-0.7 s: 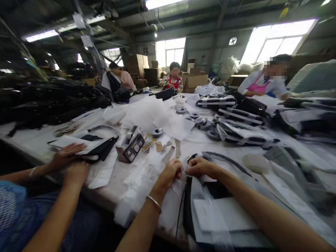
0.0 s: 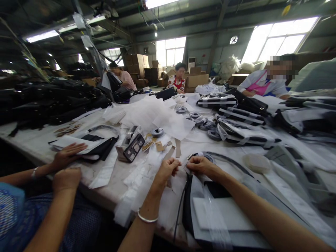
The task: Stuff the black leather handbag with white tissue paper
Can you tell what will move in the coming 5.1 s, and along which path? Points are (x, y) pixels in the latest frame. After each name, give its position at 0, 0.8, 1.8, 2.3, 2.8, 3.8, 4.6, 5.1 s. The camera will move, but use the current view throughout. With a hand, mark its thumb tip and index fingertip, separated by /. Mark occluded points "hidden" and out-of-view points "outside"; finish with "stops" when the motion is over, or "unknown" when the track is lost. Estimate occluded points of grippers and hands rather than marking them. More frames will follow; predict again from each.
black handbag wrapped in white padding: (225, 208) (225, 208) (227, 211) (230, 210) (224, 206) (261, 116) (257, 123) (257, 123)
small white dish with yellow contents: (257, 163) (257, 163) (257, 163) (257, 163) (257, 163) (257, 163) (257, 163) (256, 176)
left hand: (181, 161)/(180, 166) (187, 164)/(185, 167) (183, 158)/(181, 161) (188, 161)/(184, 165) (195, 173)/(187, 166) (182, 156)/(183, 155) (190, 163)/(190, 163) (192, 165)/(191, 164)
right hand: (186, 165)/(191, 168) (184, 166)/(190, 166) (190, 172)/(185, 168) outside (269, 217)/(255, 235) (292, 119)/(287, 124) (256, 167)/(254, 154) (257, 186)/(249, 180)

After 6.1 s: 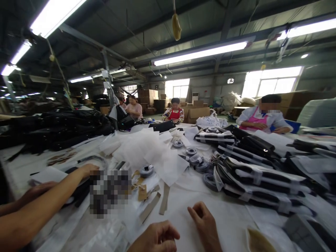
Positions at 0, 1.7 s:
left hand: (175, 248)/(178, 241) (204, 245)/(205, 225)
right hand: (188, 206)/(194, 214) (168, 224)/(167, 242)

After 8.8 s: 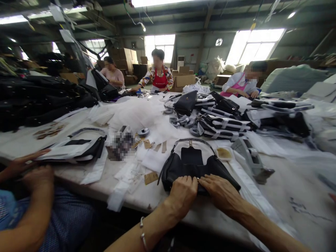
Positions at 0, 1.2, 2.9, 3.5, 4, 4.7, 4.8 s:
black leather handbag with gold clasp: (197, 174) (199, 175) hidden (203, 181) (200, 181) (197, 175) (197, 175)
white tissue paper sheet: hidden hidden (195, 152) (204, 159) (206, 166) (199, 168) (200, 168)
left hand: (193, 187)/(195, 182) (205, 211)/(204, 184) (177, 164)/(178, 148) (206, 196)/(205, 174) (198, 189)/(196, 187) (201, 203)/(200, 182) (201, 201)/(199, 185)
right hand: (211, 189)/(197, 183) (176, 193)/(166, 174) unknown

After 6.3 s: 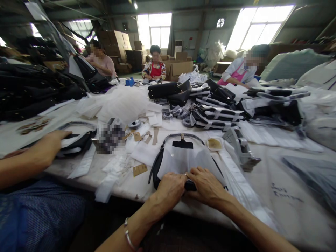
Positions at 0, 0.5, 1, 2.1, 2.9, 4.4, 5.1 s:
left hand: (183, 188)/(185, 184) (179, 181)/(187, 174) (180, 194)/(186, 176) (192, 169)/(189, 157) (175, 154)/(177, 151) (178, 150)/(176, 153) (177, 149)/(175, 152)
right hand: (187, 193)/(187, 180) (197, 182)/(185, 175) (186, 182)/(180, 168) (184, 155)/(183, 146) (181, 143)/(181, 148) (184, 143)/(187, 151) (187, 144)/(189, 142)

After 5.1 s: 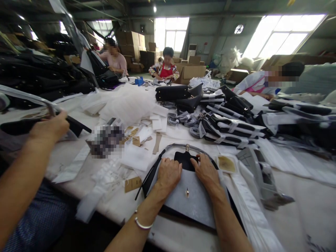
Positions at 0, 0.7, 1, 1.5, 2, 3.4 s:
white tissue paper sheet: (189, 193) (196, 203) stops
left hand: (181, 164)/(178, 167) (167, 163)/(175, 161) (182, 172)/(189, 181) (186, 187)/(188, 196) (191, 219)/(193, 204) (193, 233)/(186, 209)
right hand: (193, 159)/(196, 156) (193, 158)/(190, 170) (185, 167)/(192, 173) (184, 170)/(191, 173) (184, 168)/(186, 170) (187, 195)/(188, 199)

